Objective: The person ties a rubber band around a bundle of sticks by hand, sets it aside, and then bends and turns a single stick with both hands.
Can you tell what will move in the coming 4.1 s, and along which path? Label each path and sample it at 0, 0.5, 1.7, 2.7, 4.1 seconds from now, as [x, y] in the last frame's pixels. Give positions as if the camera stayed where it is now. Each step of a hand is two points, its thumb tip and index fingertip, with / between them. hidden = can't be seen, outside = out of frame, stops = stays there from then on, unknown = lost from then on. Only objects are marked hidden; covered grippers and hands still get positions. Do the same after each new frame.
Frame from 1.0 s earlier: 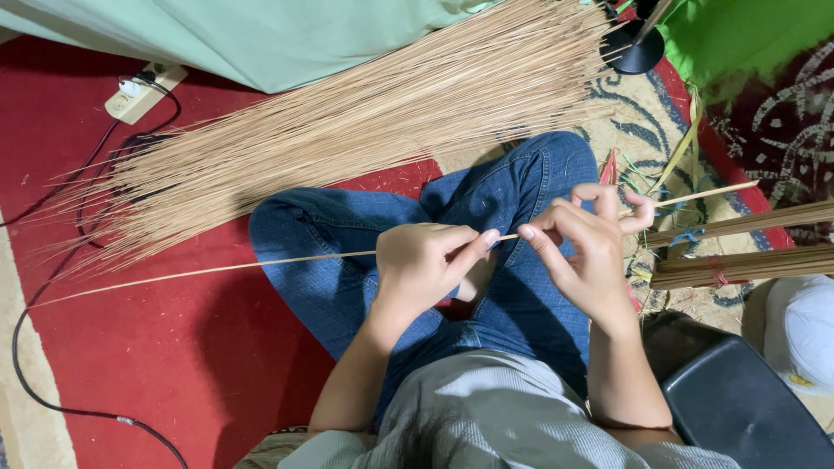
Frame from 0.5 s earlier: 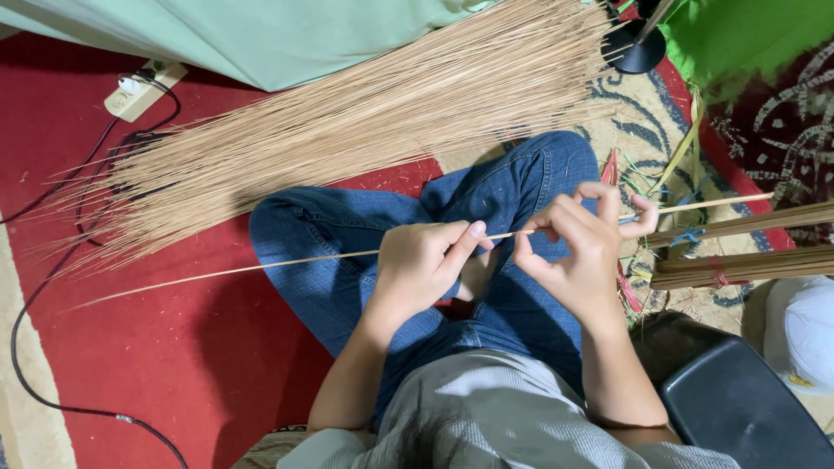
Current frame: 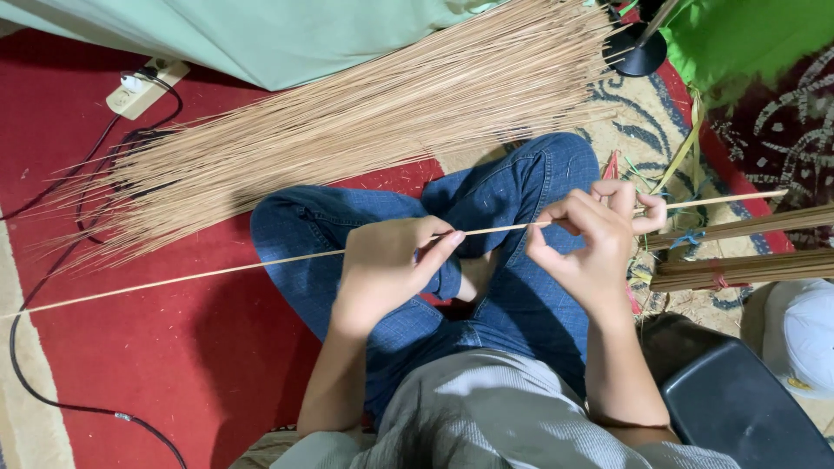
thin single wooden stick: [397, 242] [436, 246] [412, 242] [415, 200] [358, 197]
left hand: [459, 235]/[453, 241] [460, 245]/[460, 253] [439, 233]/[441, 253] [486, 279]/[492, 260] [357, 185]/[375, 193]
right hand: [523, 228]/[540, 230] [526, 227]/[559, 237] [578, 204]/[576, 213] [593, 186]/[604, 178] [666, 200]/[708, 199]

